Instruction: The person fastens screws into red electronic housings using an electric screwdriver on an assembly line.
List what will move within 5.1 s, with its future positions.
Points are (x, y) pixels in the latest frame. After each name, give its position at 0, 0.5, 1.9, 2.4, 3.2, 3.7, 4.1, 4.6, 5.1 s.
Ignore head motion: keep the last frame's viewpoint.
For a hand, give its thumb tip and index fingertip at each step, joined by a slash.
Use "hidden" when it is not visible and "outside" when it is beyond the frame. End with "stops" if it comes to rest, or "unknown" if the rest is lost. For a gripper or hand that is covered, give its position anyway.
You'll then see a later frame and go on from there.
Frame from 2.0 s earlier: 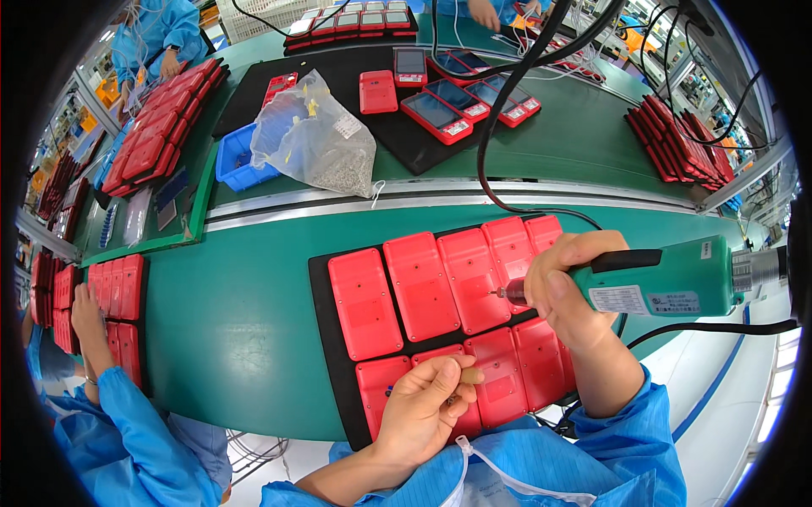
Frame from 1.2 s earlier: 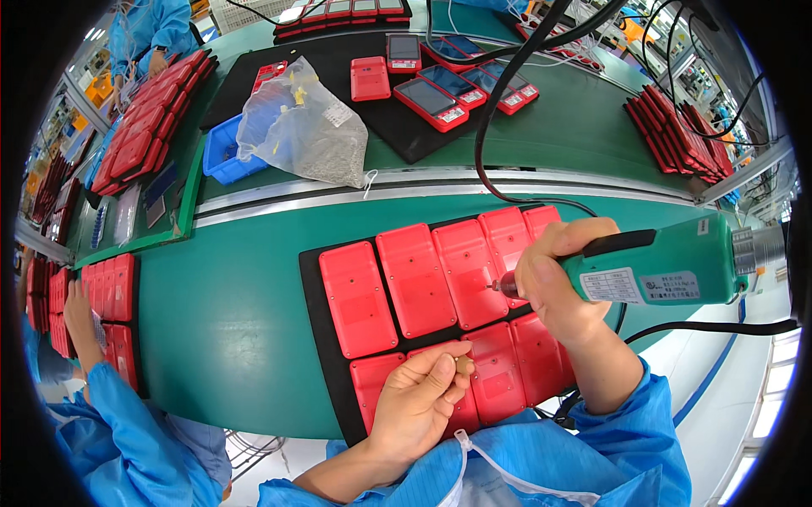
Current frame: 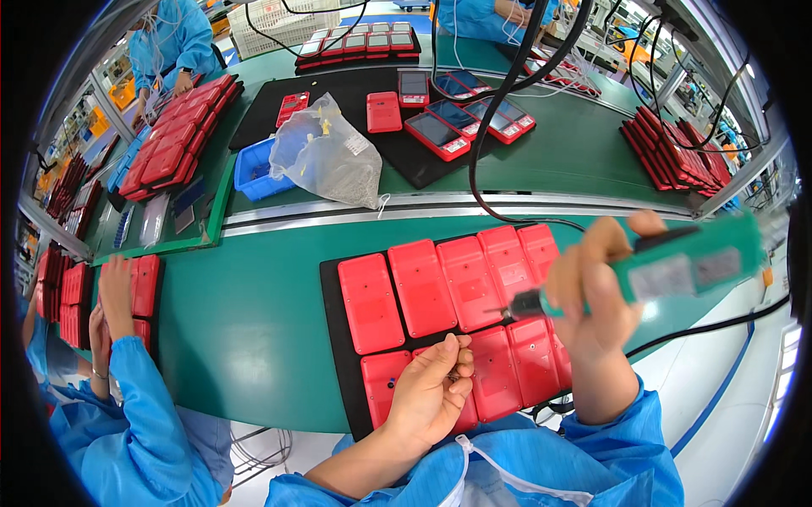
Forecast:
green electric screwdriver: (660, 269) (670, 380) (574, 291) (541, 223) (585, 365) (562, 370) (559, 393) (573, 402) (487, 334)
handful of small screws: (454, 371) (458, 382) (412, 387) (410, 375) hidden hidden hidden (375, 407) (350, 394)
left hand: (445, 337)/(465, 342) (451, 344)/(471, 356) (402, 362)/(423, 351) (395, 359)/(414, 355) (391, 364)/(406, 365) (387, 369)/(398, 382) (387, 379)/(399, 383) (365, 373)/(398, 379) (341, 371)/(362, 363)
right hand: (589, 274)/(635, 201) (564, 398)/(660, 347) (462, 291)/(487, 253) (428, 252)/(441, 240) (485, 400)/(514, 354) (464, 414)/(484, 364) (452, 437)/(468, 391) (448, 412)/(507, 381) (390, 326)/(380, 296)

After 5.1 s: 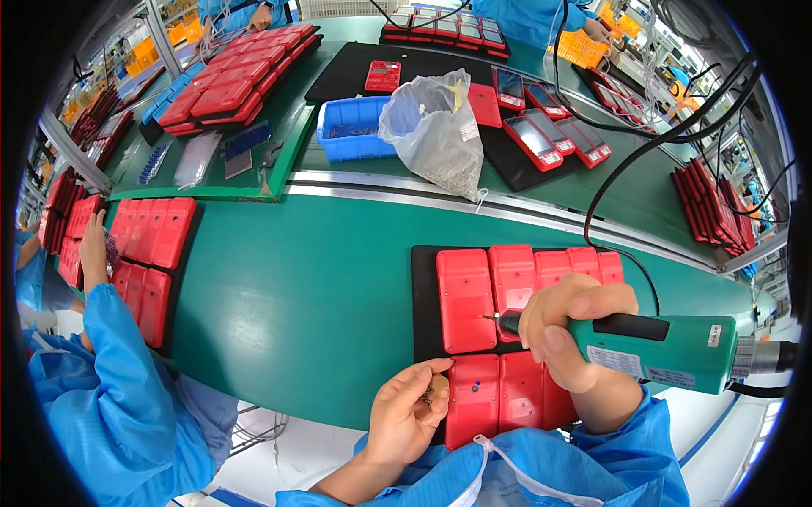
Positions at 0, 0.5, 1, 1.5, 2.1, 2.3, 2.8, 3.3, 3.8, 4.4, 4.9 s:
green electric screwdriver: (644, 349) (628, 297) (602, 284) (656, 344) (513, 336) (451, 315) (538, 276) (547, 284) stops
black foam tray of red housings: (527, 345) (527, 345) (527, 345) (536, 339) (325, 321) (322, 309) (423, 208) stops
left hand: (422, 369)/(445, 363) (420, 371)/(441, 364) (393, 397)/(407, 387) (408, 385)/(390, 401) (199, 346)/(200, 360) (185, 350)/(199, 358) (567, 345)/(572, 355) (579, 337)/(581, 347) (527, 355)/(533, 352) (539, 354)/(542, 355) (547, 358)/(549, 359)
right hand: (539, 333)/(576, 305) (513, 301)/(543, 278) (507, 298)/(534, 269) (647, 350)/(644, 334) (486, 370)/(475, 352) (429, 348)/(419, 332) (544, 305)/(543, 282) (696, 259)/(693, 256) (700, 234)/(698, 234) (704, 229)/(706, 232) (691, 215)/(694, 218)

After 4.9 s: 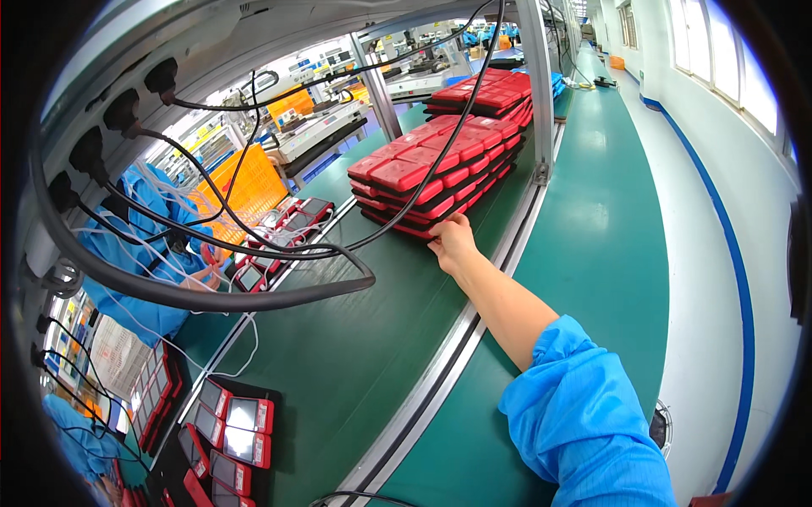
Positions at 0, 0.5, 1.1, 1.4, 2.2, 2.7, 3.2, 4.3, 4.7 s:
double-layer black trays of red housings: (435, 155) (430, 155) (415, 159) (427, 153) (367, 237) (354, 320) (354, 320) (366, 360) (368, 359)
stack of black trays of red housings: (434, 204) (432, 204) (424, 205) (434, 201) (379, 308) (344, 396) stops
left hand: outside outside outside outside outside outside outside (240, 438)/(283, 425) (245, 444)/(297, 424)
right hand: (430, 227)/(440, 217) (432, 238)/(427, 222) (424, 224)/(427, 212) (420, 218)/(436, 209) (383, 339)/(393, 311) (379, 459)/(375, 454) (521, 267)/(511, 257) (527, 235)/(475, 261) (507, 261)/(473, 277)

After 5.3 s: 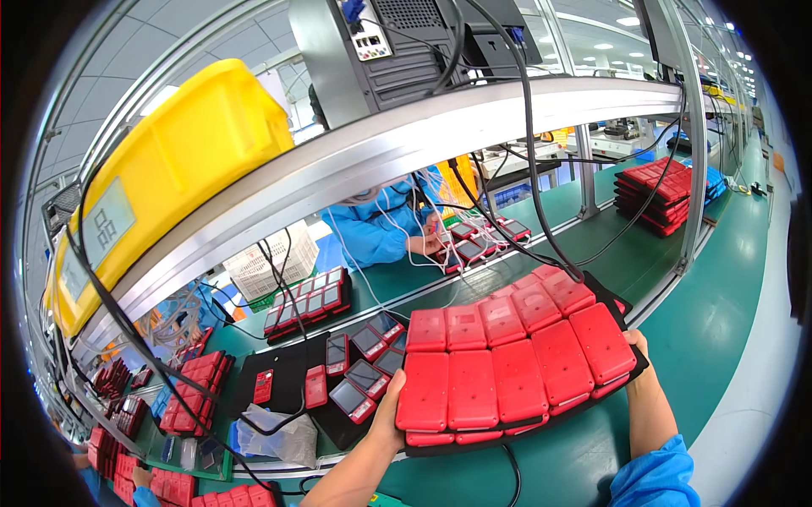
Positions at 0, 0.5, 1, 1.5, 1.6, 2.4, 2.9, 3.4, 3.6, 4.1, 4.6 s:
green electric screwdriver: (390, 502) (390, 502) (390, 502) (390, 502) (390, 502) (399, 474) (521, 444) outside outside outside outside
double-layer black trays of red housings: (514, 355) outside outside outside outside outside outside outside outside outside outside
left hand: (400, 371)/(425, 370) outside outside outside outside outside outside outside outside outside outside
right hand: (624, 338)/(599, 330) (608, 496)/(574, 478) outside outside outside (410, 488)/(396, 461) (503, 467)/(514, 443) outside/(537, 503) outside outside/(606, 498) outside

